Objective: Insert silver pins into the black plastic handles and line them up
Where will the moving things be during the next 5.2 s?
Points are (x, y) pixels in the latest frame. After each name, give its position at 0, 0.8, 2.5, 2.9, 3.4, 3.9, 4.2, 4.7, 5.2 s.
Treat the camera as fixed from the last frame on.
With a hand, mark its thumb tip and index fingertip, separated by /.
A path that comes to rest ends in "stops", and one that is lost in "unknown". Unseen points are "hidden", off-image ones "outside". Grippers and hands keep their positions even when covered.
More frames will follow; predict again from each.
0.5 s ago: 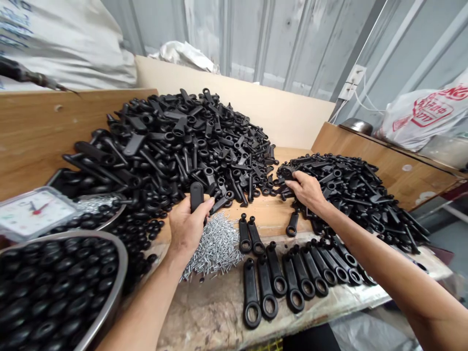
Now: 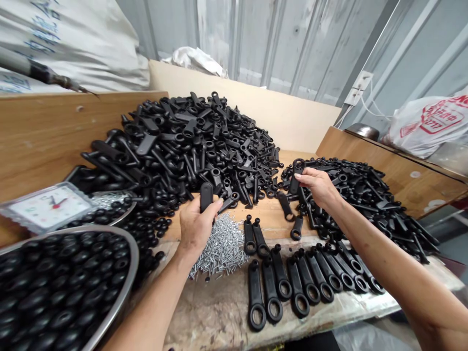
black ring-ended plastic handle: (295, 177) (279, 232) stops
black ring-ended plastic handle: (285, 206) (286, 221) (286, 217) (287, 224) (287, 225) (289, 229) (290, 231) (290, 239) (290, 239)
right hand: (295, 177)/(302, 183) (295, 218)/(291, 224) (290, 209)/(281, 202) (292, 214)/(280, 209) (287, 212)/(279, 210) (284, 216)/(284, 216) (288, 212)/(282, 209) (257, 223)/(248, 226) unknown

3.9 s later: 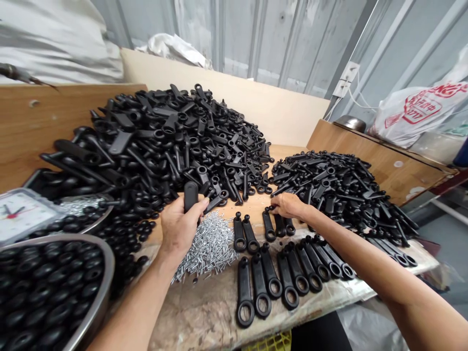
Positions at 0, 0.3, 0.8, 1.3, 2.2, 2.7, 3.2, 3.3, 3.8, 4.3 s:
black ring-ended plastic handle: (279, 223) (281, 225) (280, 234) stops
right hand: (274, 211)/(275, 210) (278, 206)/(273, 204) (246, 220)/(238, 223) unknown

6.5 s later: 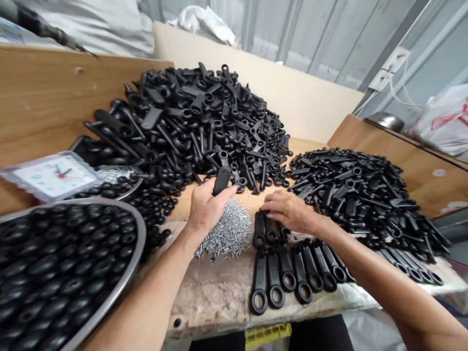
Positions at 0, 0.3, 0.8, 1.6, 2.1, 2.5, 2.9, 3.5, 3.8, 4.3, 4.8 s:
black plastic handle: (221, 181) (223, 181) (223, 182) (222, 181) (224, 184) (225, 185) (225, 184) (255, 228) (259, 233) (241, 204) (238, 196)
black ring-ended plastic handle: (259, 229) (262, 225) (262, 225) (262, 225) (262, 225) (262, 225) (262, 225) (262, 225) (261, 218) (260, 227) (260, 227)
black ring-ended plastic handle: (284, 231) (286, 219) stops
left hand: (236, 188)/(231, 191) (236, 189)/(231, 191) (236, 189)/(231, 191) (236, 189)/(230, 190) (238, 191)/(231, 192) (238, 192)/(231, 193) (238, 192)/(232, 192) (256, 236)/(252, 240) (255, 242)/(253, 245) (252, 213)/(243, 214) (247, 206)/(240, 205)
right hand: (269, 215)/(264, 214) (300, 219)/(294, 218) (301, 227)/(299, 225) (306, 228)/(297, 222) (305, 232)/(292, 226) (303, 233)/(292, 231) (302, 228)/(294, 227) (316, 228)/(305, 225) (309, 232)/(298, 229) (307, 206)/(300, 206) (326, 199)/(332, 207)

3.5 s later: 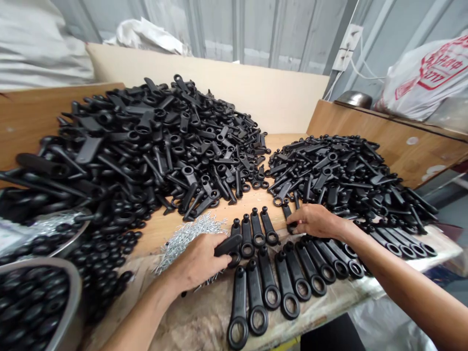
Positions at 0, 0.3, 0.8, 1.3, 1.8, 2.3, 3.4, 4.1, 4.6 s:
black plastic handle: (227, 246) (233, 250) (205, 224) (201, 216) (198, 215) (197, 214) (196, 214) (196, 213) (191, 211)
black ring-ended plastic handle: (289, 217) (281, 222) stops
black ring-ended plastic handle: hidden hidden hidden (304, 203) (288, 204) (286, 212) (292, 221) stops
black ring-ended plastic handle: hidden hidden hidden hidden hidden hidden hidden (307, 179) (267, 200)
left hand: (229, 255)/(225, 260) (229, 262)/(227, 266) (218, 232)/(212, 234) (212, 225)/(207, 224) (210, 224)/(207, 218) (209, 223)/(203, 221) (209, 222)/(203, 220) (208, 222)/(204, 218) (204, 220)/(199, 220)
right hand: (299, 228)/(287, 227) (291, 234)/(280, 233) (288, 204)/(282, 206) (301, 195)/(310, 202) (298, 200)/(296, 204) (291, 211)/(290, 211) (299, 196)/(298, 198) (306, 176)/(303, 171) (262, 195)/(259, 181)

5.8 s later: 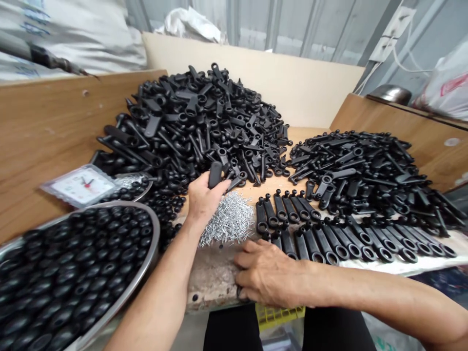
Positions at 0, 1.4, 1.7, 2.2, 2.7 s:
black plastic handle: (214, 175) (195, 168) (192, 169) (201, 166) (206, 169)
black ring-ended plastic handle: (242, 283) (253, 271) stops
black ring-ended plastic handle: hidden (264, 224) (225, 291) (236, 267) (236, 267)
left hand: (230, 180)/(224, 176) (210, 168)/(211, 174) (207, 168)/(207, 176) (216, 168)/(214, 171) (217, 170)/(215, 175)
right hand: (242, 291)/(251, 282) (282, 211)/(279, 216) (238, 257)/(243, 270) (281, 202)/(280, 207) unknown

